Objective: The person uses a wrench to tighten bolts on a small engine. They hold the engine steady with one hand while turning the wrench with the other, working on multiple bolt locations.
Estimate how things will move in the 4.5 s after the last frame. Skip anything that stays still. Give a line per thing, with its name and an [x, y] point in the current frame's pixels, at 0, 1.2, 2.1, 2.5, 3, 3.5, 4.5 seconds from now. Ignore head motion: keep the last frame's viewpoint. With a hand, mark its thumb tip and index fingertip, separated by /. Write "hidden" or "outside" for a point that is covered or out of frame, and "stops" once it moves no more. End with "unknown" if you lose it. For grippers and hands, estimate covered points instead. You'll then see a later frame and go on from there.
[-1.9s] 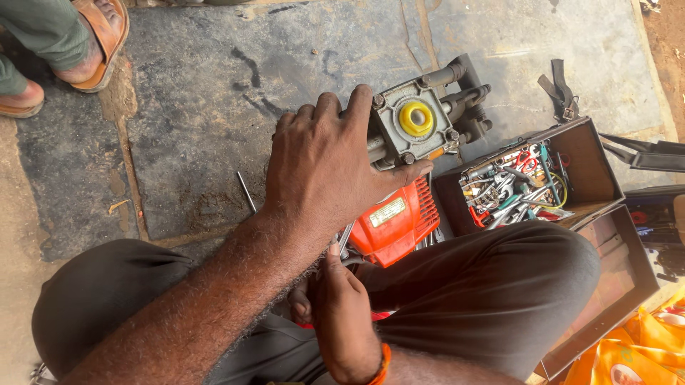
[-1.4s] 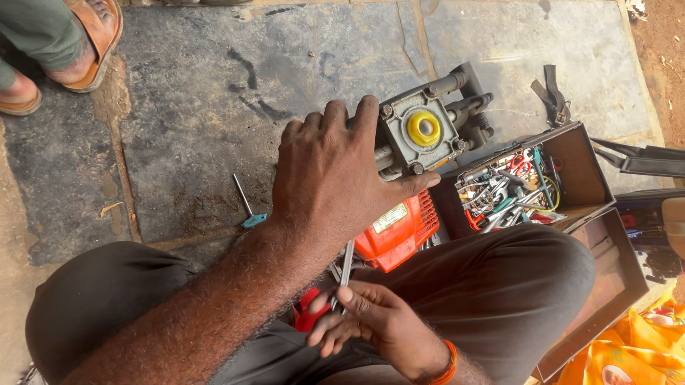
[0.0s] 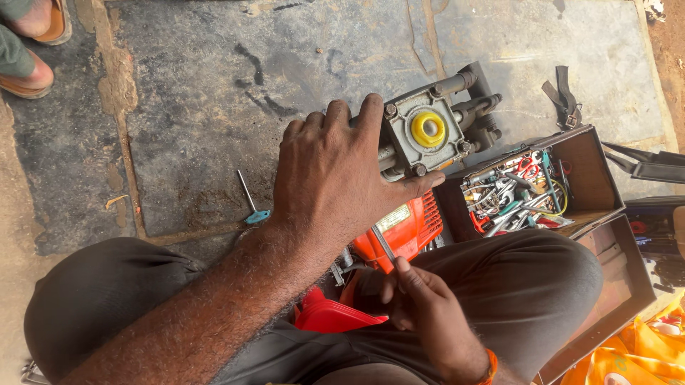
steel open-end wrench: [390, 255] [390, 249] [328, 259] [386, 258] stops
left hand: [434, 184]/[368, 99] [432, 183]/[368, 97] [428, 180]/[364, 102] [436, 182]/[369, 99] [433, 182]/[358, 100] [435, 185]/[358, 111] [438, 179]/[361, 105]
right hand: [405, 262]/[389, 299] [398, 259]/[374, 277] [322, 267]/[290, 292] [390, 268]/[368, 284] [390, 260]/[375, 291] [334, 254]/[313, 265] [391, 257]/[374, 289]

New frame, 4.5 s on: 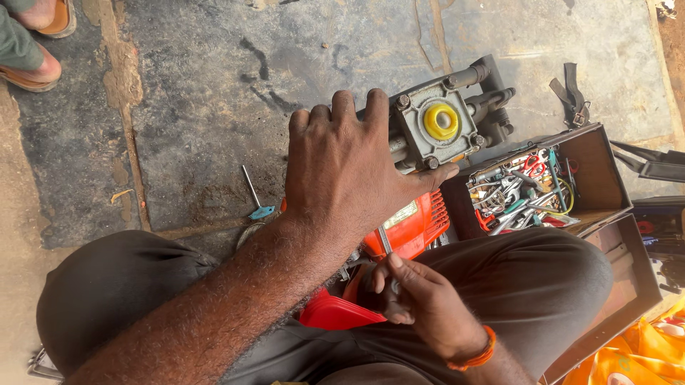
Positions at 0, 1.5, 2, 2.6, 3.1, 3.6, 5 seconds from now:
steel open-end wrench: [389, 250] [397, 242] [391, 247] [342, 244] [367, 263] [386, 240] [366, 252]
left hand: [446, 176]/[369, 100] [440, 174]/[367, 91] [444, 177]/[368, 92] [444, 174]/[379, 84] [446, 174]/[372, 92] [441, 174]/[368, 94] [438, 176]/[367, 96]
right hand: [396, 254]/[379, 286] [404, 247]/[381, 283] [398, 250]/[382, 287] [325, 242]/[293, 268] [356, 278]/[342, 293] [393, 248]/[399, 285] [362, 263]/[329, 276]

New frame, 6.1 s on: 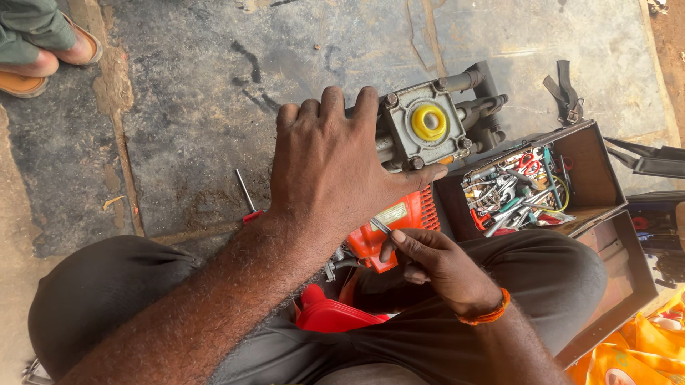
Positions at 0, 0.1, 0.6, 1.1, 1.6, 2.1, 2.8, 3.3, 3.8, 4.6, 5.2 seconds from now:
small engine with pump and orange cover: [395, 158] [397, 159] [397, 160] [399, 163] [399, 167] [393, 160] [404, 154] [400, 137] [391, 138] [377, 183] [373, 175]
steel open-end wrench: [387, 231] [391, 229] [390, 241] [382, 231] [375, 235] hidden hidden [424, 224] [464, 184] [523, 130] [573, 84]
left hand: [437, 179]/[361, 100] [441, 182]/[362, 95] [438, 181]/[362, 96] [441, 182]/[362, 97] [442, 187]/[364, 105] [437, 183]/[361, 104] [447, 175]/[373, 82] [436, 167]/[368, 76] [422, 158]/[324, 58] [486, 335]/[436, 234] [376, 212]/[351, 87]
right hand: [397, 233]/[387, 261] [399, 230]/[389, 259] [389, 233]/[377, 264] [383, 230]/[379, 257] [379, 233]/[371, 258] [367, 230]/[361, 256] [374, 222]/[363, 244] [428, 229]/[412, 245] [450, 185]/[439, 198] [426, 154]/[408, 125] [589, 98]/[552, 99]

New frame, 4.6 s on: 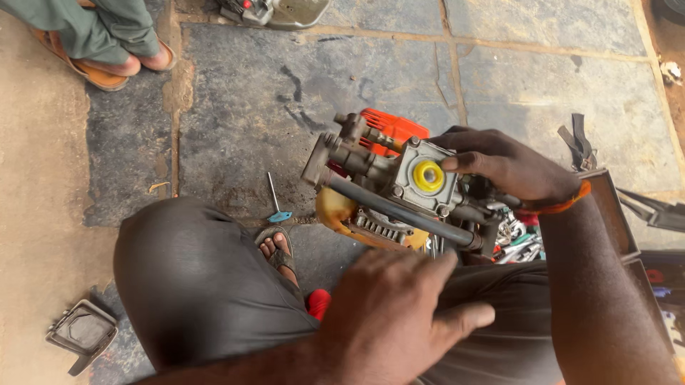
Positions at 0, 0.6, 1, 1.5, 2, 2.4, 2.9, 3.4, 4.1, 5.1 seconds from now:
small engine with pump and orange cover: [398, 190] [397, 177] [372, 152] [365, 151] [369, 150] [368, 155] [374, 156] [365, 157] [366, 163] [369, 166]
steel open-end wrench: [532, 153] [576, 118] [471, 191] [434, 168] [433, 164] [429, 162] [422, 176] [396, 203] [432, 164] [440, 161]
left hand: [487, 324]/[448, 234] [396, 209]/[386, 103] [378, 154]/[351, 79] [374, 143]/[331, 87] [381, 134]/[335, 87] [379, 144]/[333, 95] [385, 142]/[337, 99] [377, 142]/[335, 93] [378, 149]/[334, 103] [382, 153]/[335, 109]
right hand: [445, 165]/[430, 144] [589, 129]/[558, 130] [479, 199]/[467, 197] [439, 176]/[433, 168] [440, 167]/[433, 163] [439, 160]/[437, 166] [436, 180]/[422, 185] [414, 209]/[407, 212] [443, 158]/[439, 168] [447, 151]/[437, 138]

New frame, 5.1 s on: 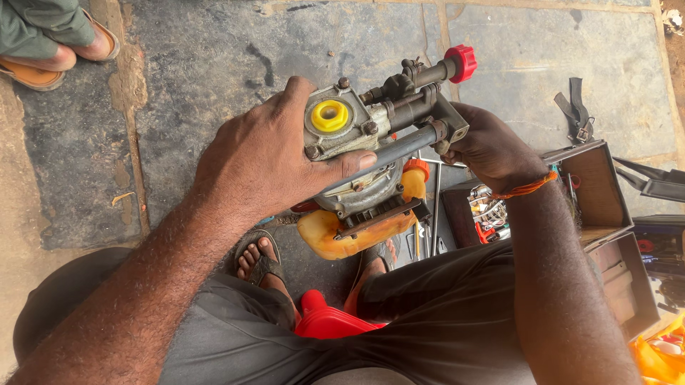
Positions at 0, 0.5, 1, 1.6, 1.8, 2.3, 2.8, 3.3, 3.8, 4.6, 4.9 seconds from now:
small engine with pump and orange cover: [351, 175] [350, 172] [353, 173] [350, 167] [350, 169] [350, 171] [353, 168] [348, 171] [348, 169] [351, 159] [353, 157]
steel open-end wrench: [430, 153] [426, 151] [420, 163] [332, 231] [390, 215] [423, 179] [403, 197] [405, 200] [416, 177] [366, 236] [433, 169]
left hand: [365, 162]/[306, 108] [363, 156]/[306, 104] [364, 159]/[308, 105] [365, 148]/[307, 98] [362, 156]/[305, 106] [362, 158]/[305, 105] [365, 152]/[306, 100] [360, 154]/[305, 100] [361, 152]/[304, 104] [340, 122]/[305, 93] [327, 98]/[315, 66]
right hand: [438, 143]/[427, 128] [426, 142]/[427, 140] [435, 157]/[448, 180] [340, 243]/[325, 247] [413, 231]/[386, 214] [444, 183]/[427, 189] [411, 204]/[399, 201] [407, 205]/[397, 209] [428, 179]/[420, 193] [392, 252]/[375, 246] [445, 176]/[432, 172]

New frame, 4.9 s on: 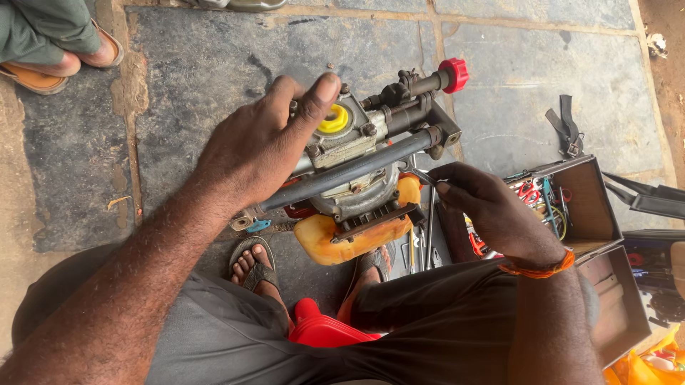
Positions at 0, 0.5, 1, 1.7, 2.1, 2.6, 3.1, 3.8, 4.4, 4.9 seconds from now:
steel open-end wrench: [428, 180] [412, 177] [409, 190] [400, 213] [426, 168] [422, 181] [418, 188] [319, 228] [424, 181] [396, 206]
left hand: [327, 108]/[316, 77] [361, 154]/[304, 97] [368, 156]/[312, 92] [370, 161]/[316, 93] [359, 153]/[308, 91] [364, 154]/[313, 99] [368, 152]/[313, 93] [353, 151]/[305, 93] [363, 149]/[307, 90] [363, 150]/[309, 101]
right hand: [440, 186]/[428, 182] [424, 179]/[410, 182] [422, 198]/[415, 178] [417, 232]/[412, 218] [447, 167]/[433, 170] [440, 179]/[430, 187] [437, 191]/[416, 209] [321, 245]/[294, 252] [455, 181]/[434, 181] [405, 220]/[375, 215]

